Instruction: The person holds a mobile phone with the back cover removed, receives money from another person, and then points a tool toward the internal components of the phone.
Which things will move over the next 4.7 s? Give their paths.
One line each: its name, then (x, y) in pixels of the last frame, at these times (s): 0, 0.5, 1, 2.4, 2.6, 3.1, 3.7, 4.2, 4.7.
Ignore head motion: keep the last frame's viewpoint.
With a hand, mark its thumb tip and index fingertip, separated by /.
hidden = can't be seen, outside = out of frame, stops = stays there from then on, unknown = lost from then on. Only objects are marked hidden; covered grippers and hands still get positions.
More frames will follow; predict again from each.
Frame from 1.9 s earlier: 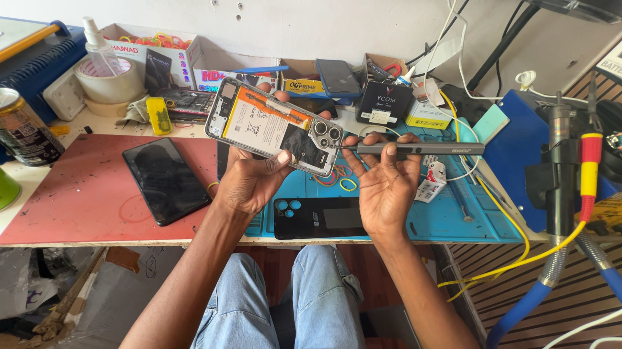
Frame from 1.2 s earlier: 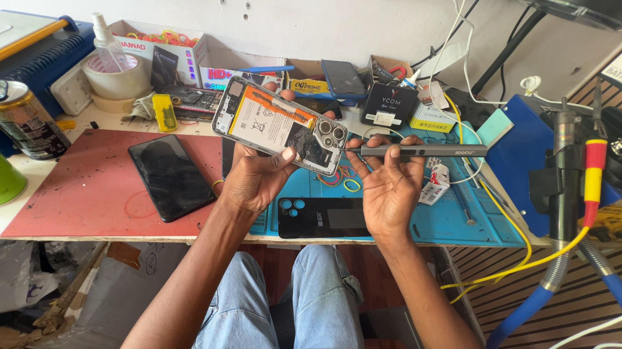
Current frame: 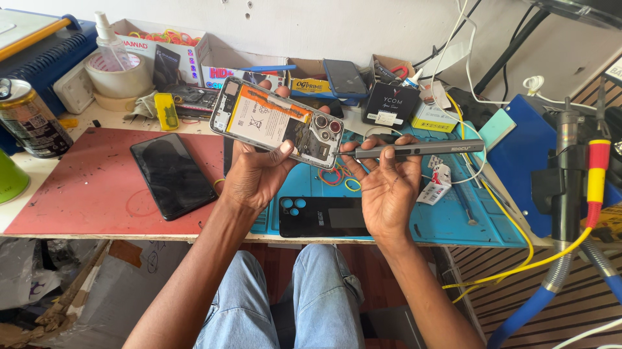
grey pen-shaped electric tool: (416, 148) (413, 148) (412, 147) (417, 145) (417, 146) (419, 147) (420, 148) (424, 149) (429, 151)
left hand: (289, 146)/(269, 91) (288, 146)/(268, 93) (289, 145)/(268, 91) (306, 148)/(268, 83) (314, 153)/(271, 74) (312, 150)/(276, 86) (314, 151)/(279, 91) (322, 155)/(278, 97) (320, 156)/(279, 102)
right hand: (389, 151)/(394, 140) (387, 150)/(393, 139) (385, 149)/(391, 139) (397, 146)/(399, 135) (397, 147)/(399, 137) (398, 147)/(400, 139) (398, 148)/(402, 138) (399, 147)/(404, 137) (401, 148)/(408, 138)

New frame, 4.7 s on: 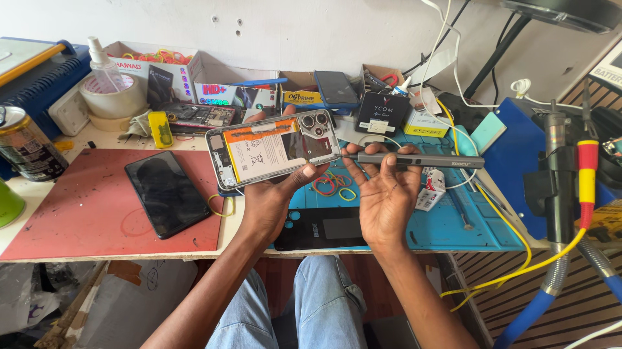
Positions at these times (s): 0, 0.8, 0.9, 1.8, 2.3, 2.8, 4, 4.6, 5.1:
opened phone with exposed battery: (273, 148) (308, 140) (352, 144) (277, 156) (277, 156) (276, 158) (271, 160) stops
grey pen-shaped electric tool: (417, 160) (452, 155) (476, 172) (411, 163) (411, 161) (410, 162) (404, 162) stops
left hand: (311, 170)/(270, 118) (345, 180)/(357, 160) (393, 175)/(380, 152) (310, 170)/(265, 123) (309, 170)/(269, 126) (311, 171)/(270, 125) (311, 171)/(280, 129) (310, 170)/(286, 133) (309, 172)/(277, 131)
right hand: (390, 158)/(397, 148) (453, 164)/(426, 150) (493, 188)/(462, 181) (383, 164)/(391, 152) (383, 162)/(391, 151) (381, 162)/(390, 150) (374, 165)/(384, 151) stops

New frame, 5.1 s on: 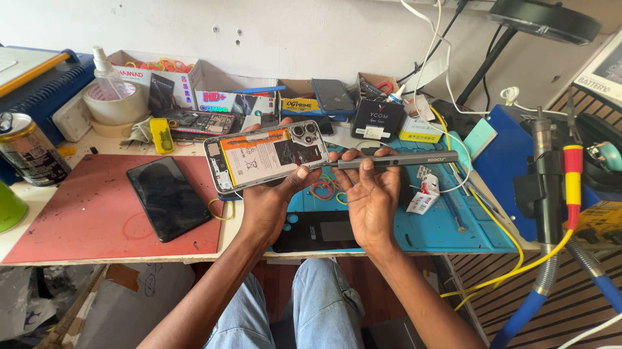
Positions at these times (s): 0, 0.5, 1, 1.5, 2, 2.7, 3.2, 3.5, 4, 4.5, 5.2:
opened phone with exposed battery: (266, 156) (266, 154) (265, 152) (263, 152) (266, 153) (293, 174) (308, 178) stops
grey pen-shaped electric tool: (395, 160) (393, 159) (393, 158) (391, 157) (393, 160) (410, 154) (412, 208) (311, 206) (254, 229) (287, 233) (271, 230)
left hand: (305, 171)/(274, 133) (304, 170)/(268, 129) (303, 168)/(267, 127) (303, 169)/(264, 128) (303, 170)/(266, 126) (303, 179)/(293, 159) (314, 158)/(329, 153) (315, 160)/(331, 149) (323, 217)/(325, 205) (346, 233)/(352, 213) (331, 212)/(335, 194)
right hand: (366, 162)/(375, 151) (365, 163)/(373, 152) (364, 162)/(374, 149) (363, 161)/(370, 148) (367, 161)/(375, 150) (384, 153)/(392, 144) (367, 188)/(400, 183) (355, 215)/(342, 207) (352, 215)/(340, 197) (377, 219)/(382, 238) (378, 209)/(377, 201)

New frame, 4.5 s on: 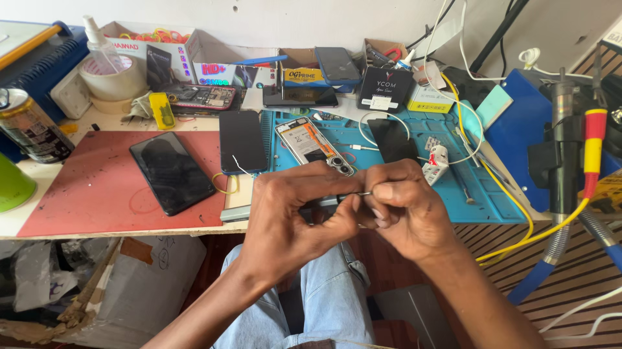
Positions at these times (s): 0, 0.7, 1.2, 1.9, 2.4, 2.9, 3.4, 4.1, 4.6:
opened phone with exposed battery: (313, 148) (313, 148) (313, 148) (313, 148) (324, 149) (301, 90) (252, 105) (220, 81) (208, 86)
grey pen-shaped electric tool: (292, 205) (275, 201) (312, 178) (428, 154) (461, 125) (423, 143) (387, 144) (394, 159) (391, 168)
left hand: (352, 204)/(359, 183) (337, 183)/(341, 163) (280, 114)/(299, 101) (311, 132)/(287, 128) (320, 146)/(291, 112) (268, 101)/(269, 95) (278, 147)/(268, 113) (293, 174)/(260, 107) (294, 167)/(258, 114)
right hand: (385, 189)/(390, 209) (386, 180)/(386, 172) (312, 203)/(315, 164) (433, 138)/(409, 118) (458, 130)/(425, 116) (421, 137)/(395, 108) (372, 142)/(373, 128) (362, 155)/(379, 143) (351, 163)/(371, 154)

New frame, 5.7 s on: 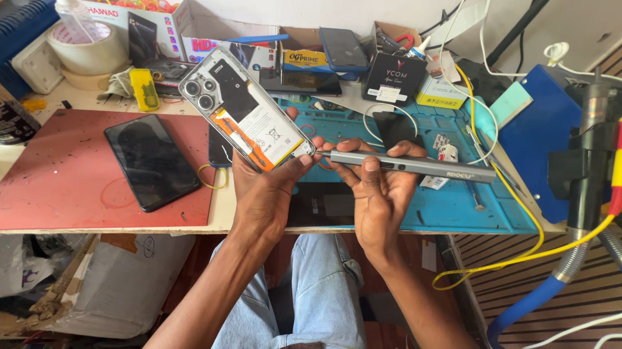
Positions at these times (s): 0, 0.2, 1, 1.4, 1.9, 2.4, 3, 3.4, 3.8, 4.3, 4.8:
grey pen-shaped electric tool: (408, 166) (410, 165) (411, 182) (412, 168) (412, 162) (416, 163) (421, 169) (425, 177) (418, 166) (421, 169) (422, 172)
left hand: (308, 157)/(280, 113) (313, 156)/(285, 113) (315, 158)/(281, 110) (315, 158)/(286, 114) (317, 160)/(288, 115) (323, 163)/(292, 114) (326, 161)/(294, 113) (327, 161)/(290, 114) (324, 156)/(291, 114) (312, 153)/(286, 112) (316, 160)/(284, 111)
right hand: (370, 159)/(389, 146) (371, 159)/(389, 146) (368, 169)/(392, 162) (372, 162)/(392, 149) (377, 160)/(392, 145) (384, 160)/(400, 146) (389, 167)/(403, 150) (391, 171)/(406, 160) (389, 163)/(402, 148) (388, 166)/(404, 151) (389, 167)/(405, 152)

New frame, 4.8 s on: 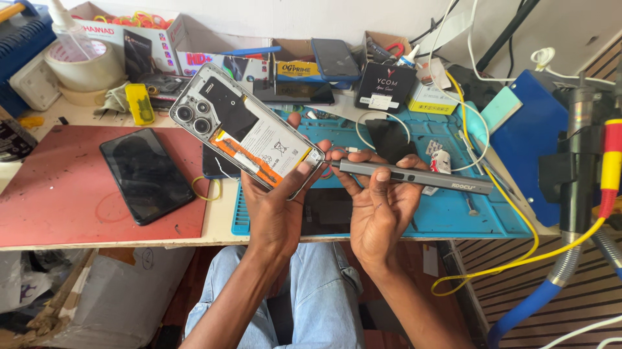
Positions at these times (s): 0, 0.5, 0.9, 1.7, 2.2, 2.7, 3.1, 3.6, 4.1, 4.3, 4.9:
opened phone with exposed battery: (248, 131) (253, 120) (259, 125) (257, 129) stops
grey pen-shaped electric tool: (412, 176) (414, 164) (408, 160) (407, 160) stops
left hand: (307, 167)/(276, 120) (325, 186)/(288, 109) (322, 188)/(301, 124) stops
right hand: (380, 172)/(396, 157) (390, 159)/(401, 149) (395, 156)/(396, 147) (392, 156)/(394, 147) (389, 157)/(394, 149) (388, 157)/(392, 149) stops

